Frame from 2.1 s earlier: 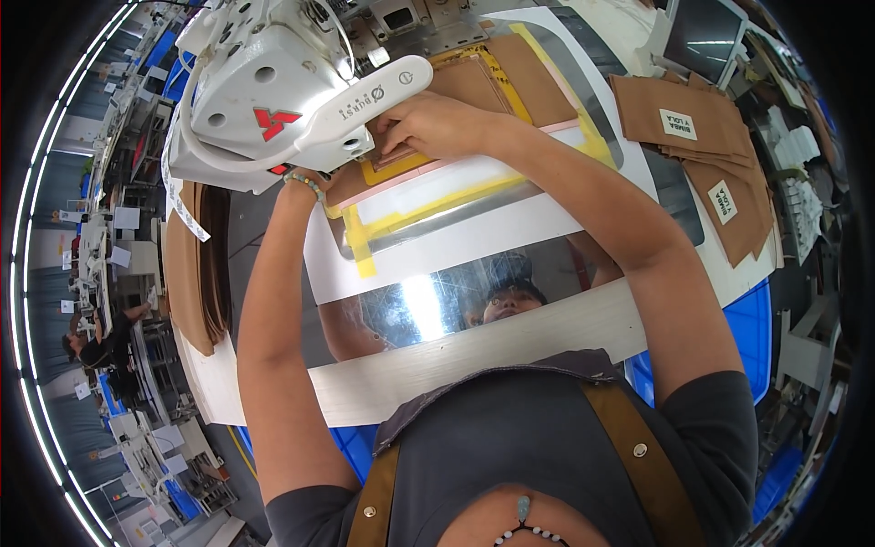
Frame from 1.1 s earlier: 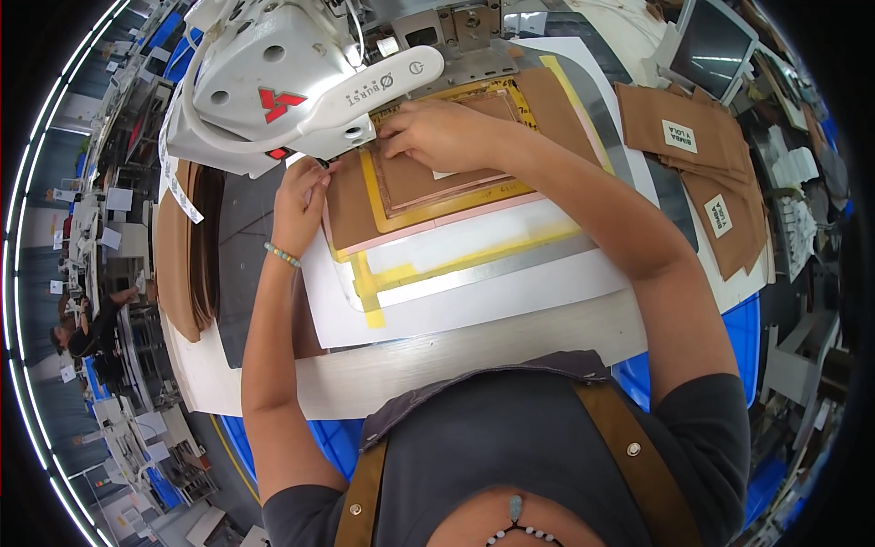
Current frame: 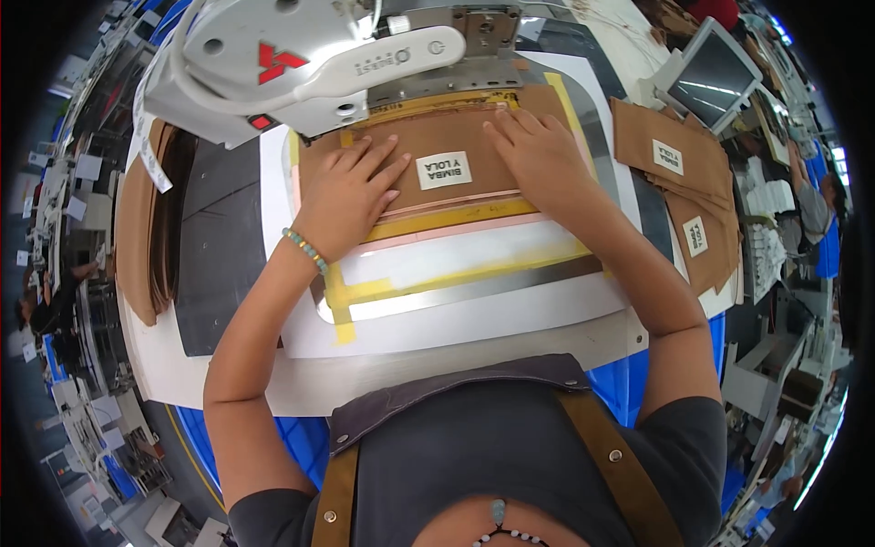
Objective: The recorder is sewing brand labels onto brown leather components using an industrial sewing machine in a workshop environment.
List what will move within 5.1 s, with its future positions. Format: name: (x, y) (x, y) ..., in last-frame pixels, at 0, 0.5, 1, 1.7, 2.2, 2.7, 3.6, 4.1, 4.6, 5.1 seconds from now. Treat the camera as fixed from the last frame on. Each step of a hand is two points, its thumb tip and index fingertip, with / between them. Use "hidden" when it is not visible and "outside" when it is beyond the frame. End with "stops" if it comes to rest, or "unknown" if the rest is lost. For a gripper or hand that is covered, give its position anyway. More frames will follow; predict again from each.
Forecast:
brown leather panel with labelled pocket: (442, 167) (434, 169) (409, 171) (358, 181) (325, 189) (312, 194) (312, 191) (307, 178) (305, 155) (310, 145)
left hand: (387, 193)/(404, 157) (398, 190)/(408, 155) (417, 188)/(422, 155) (390, 187)/(391, 155) (364, 185)/(373, 146) (308, 223)/(319, 195) (349, 246)/(370, 209) (348, 233)/(366, 198) (348, 195)/(364, 163) (343, 159)/(359, 134)
right hand: (515, 156)/(489, 125) (510, 151)/(472, 125) (483, 155)/(451, 128) (430, 164)/(413, 146) (397, 176)/(388, 159) (427, 184)/(396, 166) (403, 205)/(378, 188) (405, 207)/(380, 195) (427, 164)/(399, 149) (443, 146)/(419, 132)

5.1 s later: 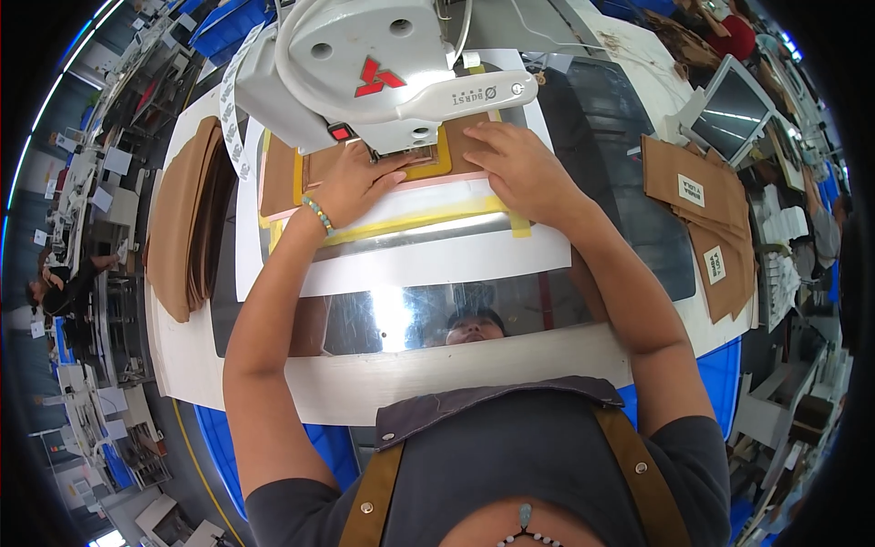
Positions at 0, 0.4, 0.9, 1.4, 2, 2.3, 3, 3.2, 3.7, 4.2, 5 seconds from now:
brown leather panel with labelled pocket: (369, 161) (380, 153) (378, 156) (440, 141) (480, 134) (391, 227) (248, 415) (282, 455) hidden hidden hidden
white paper slip: hidden hidden hidden hidden hidden (483, 197) (520, 172) (530, 164) (539, 152) (549, 142) hidden
left hand: (400, 177)/(414, 156) (318, 170)/(321, 146) (288, 175)/(288, 153) (316, 145)/(312, 135) (366, 138)/(364, 119) (332, 102)/(328, 93) (228, 479)/(229, 478) (277, 495)/(277, 497) (199, 339)/(190, 323) (429, 230)/(403, 183) (427, 220)/(403, 179)
right hand: (496, 173)/(475, 158) (522, 327)/(466, 328) (568, 502)/(572, 492) (486, 219)/(468, 201) (502, 203)/(504, 204) (495, 194)/(497, 194) (539, 163)/(536, 162) (552, 161)/(546, 156) (507, 104)/(512, 88) (459, 150)/(460, 147) (542, 147)/(541, 146)

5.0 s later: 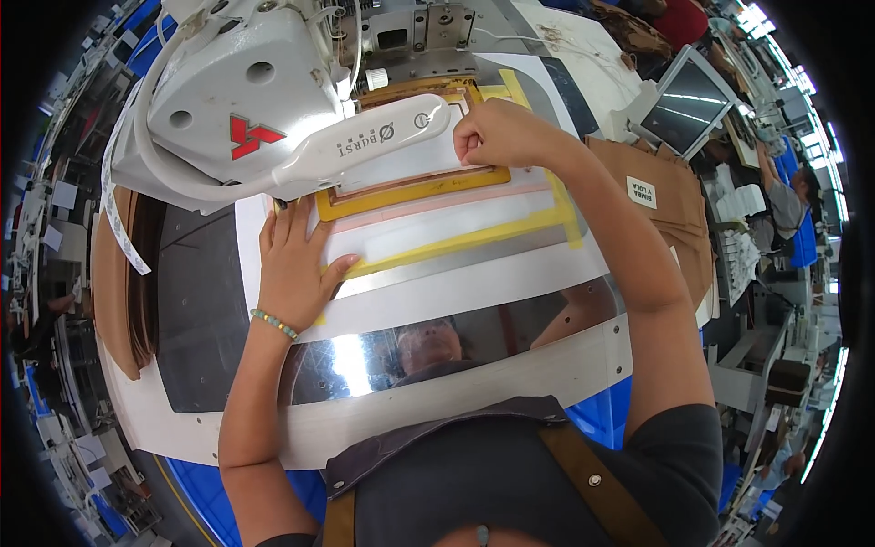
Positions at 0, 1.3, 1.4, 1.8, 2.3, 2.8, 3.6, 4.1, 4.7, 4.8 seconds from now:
plain brown leather panel: (112, 280) (112, 280) (112, 280) (110, 282) (112, 267) (126, 277) (225, 262) (382, 168) (425, 151) (426, 151)
left hand: (353, 258)/(325, 213) (339, 249)/(315, 207) (318, 241)/(296, 202) (132, 243)/(127, 239) (136, 228)/(129, 230) (134, 237)/(133, 230) (193, 367)/(189, 353) (273, 248)/(284, 221) (289, 250)/(304, 225) (288, 250)/(303, 225)
right hand: (474, 163)/(473, 161) (373, 170)/(366, 170) (392, 163)/(382, 163) (475, 135)/(457, 127) (476, 139)/(466, 138) (467, 148)/(453, 146) (339, 264)/(335, 263) (527, 198)/(527, 197) (545, 194)/(536, 180) (545, 199)/(536, 184)

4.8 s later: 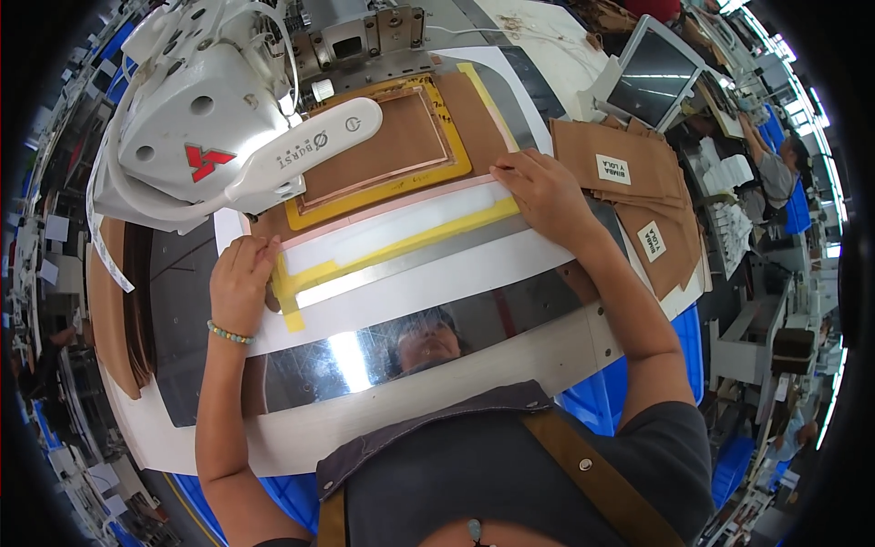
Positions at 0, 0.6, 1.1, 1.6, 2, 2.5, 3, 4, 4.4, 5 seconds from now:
plain brown leather panel: (376, 153) (355, 167) (355, 173) (374, 161) stops
small brown pocket piece with white label: (614, 165) (614, 165) (614, 165) (614, 165) (606, 165) (396, 125) (356, 158) (348, 155) (353, 158) (358, 157)
left hand: (265, 262)/(276, 237) (290, 274)/(278, 234) (284, 277)/(267, 239) (269, 279)/(261, 243) (269, 275)/(259, 239) (263, 243)/(257, 215) (269, 213)/(273, 195) (256, 189)/(259, 168) (260, 195)/(260, 175) (288, 174)/(290, 155)
right hand: (510, 186)/(499, 173) (509, 205)/(504, 162) (505, 205)/(502, 163) (506, 200)/(504, 161) (623, 163)/(623, 159) (404, 111)/(386, 109) (370, 142)/(349, 147) (347, 140)/(338, 141) (354, 146)/(349, 149) (359, 146)/(354, 148)

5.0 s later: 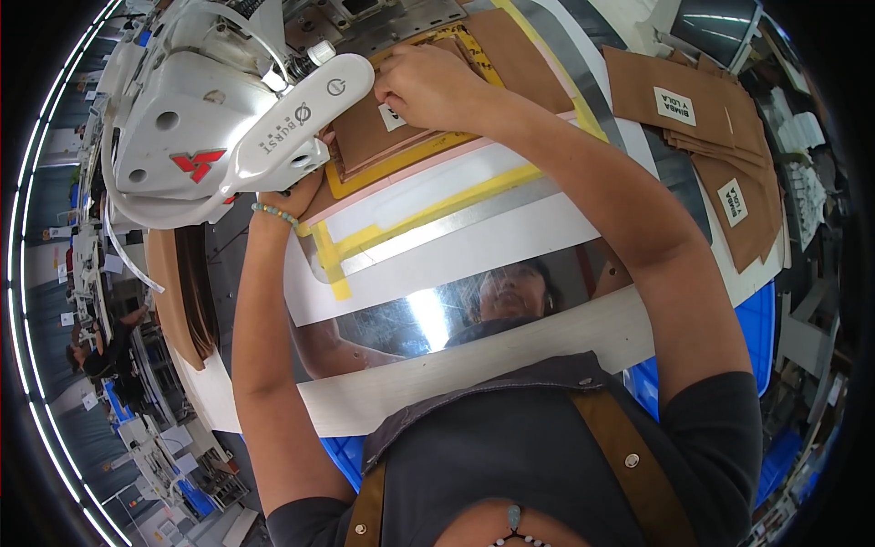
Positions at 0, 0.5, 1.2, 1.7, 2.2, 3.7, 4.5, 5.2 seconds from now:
plain brown leather panel: (421, 115) (421, 115) (421, 115) (421, 115) (421, 115) (410, 158) (423, 181) (418, 185)
small brown pocket piece with white label: (396, 111) (396, 111) (393, 108) (403, 102) (402, 102) (420, 152) (427, 178) (428, 179)
left hand: (326, 138)/(327, 118) (314, 148)/(319, 126) (327, 150)/(330, 129) (322, 155)/(330, 129) (314, 136)/(311, 108) (293, 178)/(296, 163) (379, 219)/(386, 182) (393, 217)/(395, 174)
right hand: (393, 99)/(389, 102) (393, 101)/(390, 103) (381, 155)/(349, 170) (386, 149)/(357, 164) (379, 149)/(355, 164) (388, 156)/(362, 165) (512, 140)/(484, 125) (510, 143)/(473, 121)

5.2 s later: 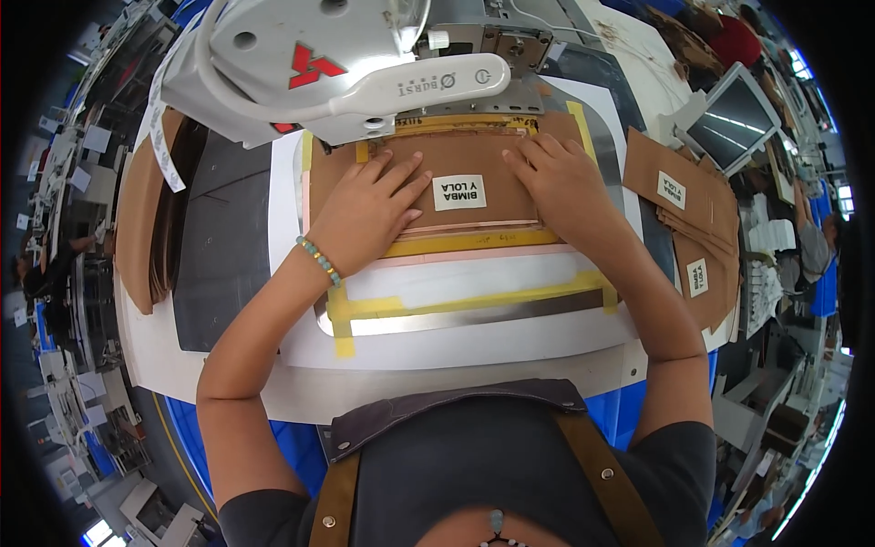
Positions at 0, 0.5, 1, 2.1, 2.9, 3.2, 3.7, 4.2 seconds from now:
plain brown leather panel: (451, 189) (430, 188) (388, 190) (321, 199) (321, 198) (320, 193) (318, 170) (317, 151)
small brown pocket piece with white label: (457, 187) (437, 189) (394, 190) (325, 196) (324, 196) (323, 191) (323, 165) (325, 143)
left hand: (408, 212)/(425, 174) (404, 207)/(411, 170) (424, 214)/(427, 175) (358, 201)/(364, 169) (363, 265)/(382, 224) (364, 254)/(379, 220) (361, 221)/(382, 188) (362, 182)/(378, 151)
right hand: (532, 180)/(509, 152) (518, 182)/(497, 155) (476, 183)/(464, 164) (480, 207)/(463, 191) (418, 229)/(393, 208) (418, 229)/(398, 208) (416, 211)/(403, 191) (452, 189)/(435, 167)

